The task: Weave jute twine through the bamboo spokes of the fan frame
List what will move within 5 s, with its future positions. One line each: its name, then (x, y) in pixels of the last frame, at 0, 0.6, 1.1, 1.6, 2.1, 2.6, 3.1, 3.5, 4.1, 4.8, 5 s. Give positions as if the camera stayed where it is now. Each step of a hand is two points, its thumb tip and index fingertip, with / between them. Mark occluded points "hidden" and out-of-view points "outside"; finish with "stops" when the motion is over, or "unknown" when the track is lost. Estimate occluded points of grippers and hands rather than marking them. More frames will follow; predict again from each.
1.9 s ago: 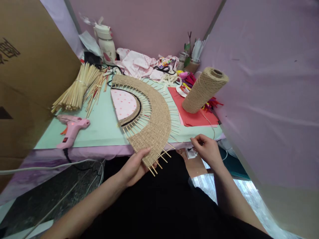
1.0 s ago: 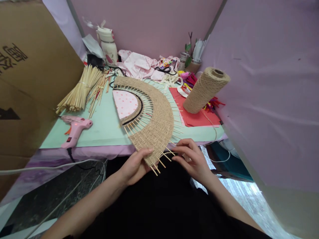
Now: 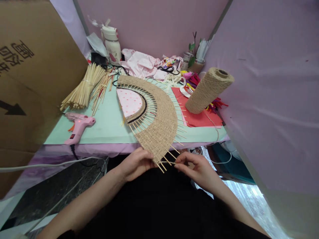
woven jute and bamboo fan frame: (159, 110) (160, 110) (162, 110) (163, 112) (165, 111) (164, 111) (164, 111) (165, 110) (167, 111) (166, 109) (165, 108)
strand of jute twine: (174, 163) (170, 177) (172, 176) (172, 167) (168, 167) (174, 163) (169, 172) (172, 172) (177, 175) (178, 169) (179, 167)
left hand: (156, 156)/(161, 151) (158, 156)/(162, 150) (165, 162)/(166, 148) (168, 160)/(169, 150) (168, 155)/(169, 147) (169, 161)/(170, 147) (165, 155)/(167, 147) (169, 155)/(171, 147) (172, 153)/(174, 144) (170, 151)/(172, 144) (169, 152)/(172, 143)
right hand: (175, 165)/(177, 166) (173, 179)/(172, 182) (174, 178)/(175, 184) (167, 177)/(166, 171) (164, 173)/(157, 174) (174, 161)/(173, 167) (170, 174)/(165, 175) (175, 178)/(165, 174) (180, 178)/(171, 176) (181, 175)/(171, 169) (183, 170)/(173, 167)

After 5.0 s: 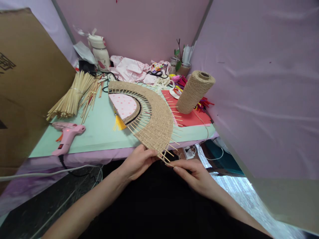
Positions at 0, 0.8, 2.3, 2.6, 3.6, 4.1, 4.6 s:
strand of jute twine: (171, 167) (158, 161) (174, 163) (175, 167) (170, 153) (170, 160) (171, 152)
left hand: (160, 153)/(162, 144) (160, 153)/(162, 149) (166, 157)/(161, 148) (165, 156)/(160, 149) (160, 153)/(158, 149) (162, 159)/(158, 149) (159, 155)/(157, 150)
right hand: (174, 169)/(166, 167) (150, 162)/(142, 175) (177, 165)/(176, 166) (177, 168)/(176, 171) (170, 154)/(172, 158) (171, 160)/(173, 164) (173, 152)/(173, 154)

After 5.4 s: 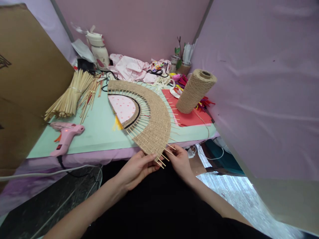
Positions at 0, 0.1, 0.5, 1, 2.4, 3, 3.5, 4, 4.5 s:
strand of jute twine: (166, 150) (166, 150) (166, 150) (172, 148) (174, 142) (172, 131) (171, 128) (177, 124) (179, 125)
left hand: (158, 154)/(159, 152) (158, 155)/(159, 152) (157, 156)/(159, 149) (159, 153)/(162, 150) (159, 150)/(164, 149) (154, 150)/(164, 152) (152, 153)/(163, 150) (146, 154)/(158, 153) (145, 154)/(157, 153)
right hand: (164, 148)/(166, 153) (165, 149)/(167, 153) (165, 149)/(168, 154) (171, 147)/(172, 150) (175, 139)/(177, 145) (171, 129)/(174, 134) (170, 126)/(171, 130) (179, 124)/(178, 125) (181, 124)/(180, 126)

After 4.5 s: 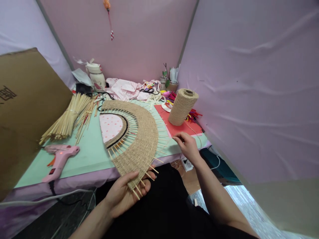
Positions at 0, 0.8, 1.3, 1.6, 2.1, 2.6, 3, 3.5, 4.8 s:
woven jute and bamboo fan frame: (141, 129) (140, 128) (137, 128) (140, 127) (142, 126) (141, 125) (137, 121) (128, 119) (109, 122)
strand of jute twine: (172, 138) (166, 133) (165, 129) (161, 127) (161, 123) (158, 115) (154, 106) (141, 95) (104, 76)
left hand: (140, 171)/(152, 168) (136, 171)/(149, 170) (131, 174)/(145, 172) (134, 171)/(149, 167) (142, 168)/(156, 161) (143, 174)/(154, 171) (123, 159)/(128, 154) (124, 111)/(124, 103) (98, 80)/(97, 68)
right hand: (173, 137)/(173, 139) (166, 132)/(166, 135) (166, 129)/(166, 131) (158, 124)/(158, 129) (159, 122)/(160, 126) unknown

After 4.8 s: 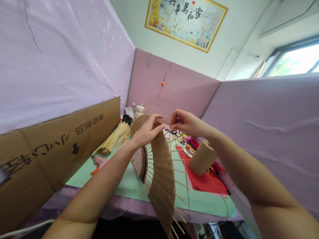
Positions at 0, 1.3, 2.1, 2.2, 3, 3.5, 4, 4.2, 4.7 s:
strand of jute twine: (169, 125) (170, 122) (166, 117) (164, 114) (162, 122) (163, 115) (159, 110) (159, 112) (164, 115)
left hand: (164, 126)/(163, 119) (174, 128)/(166, 133) (164, 133)/(166, 122) (164, 133)/(165, 121) (165, 132)/(164, 127) (165, 133)/(163, 129) (164, 133)/(162, 128) stops
right hand: (171, 128)/(174, 122) (170, 122)/(173, 118) (165, 113)/(168, 114) (163, 110)/(165, 113) (156, 120)/(158, 122) (164, 114)/(165, 114) (159, 106)/(159, 108) (160, 109)/(161, 110) (162, 104)/(164, 105)

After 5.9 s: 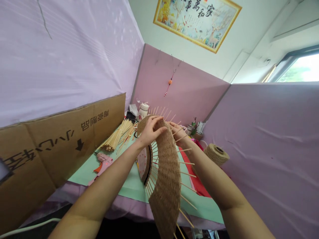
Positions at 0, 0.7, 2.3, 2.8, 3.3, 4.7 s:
strand of jute twine: (168, 124) (167, 116) (201, 170) hidden hidden (165, 118)
left hand: (166, 127)/(164, 118) (162, 117)/(163, 117) (159, 116)/(161, 115) (163, 117)/(165, 116) (164, 117)/(166, 117) (157, 117)/(161, 117)
right hand: (165, 124)/(165, 127) (165, 114)/(167, 116) (201, 178)/(200, 179) unknown

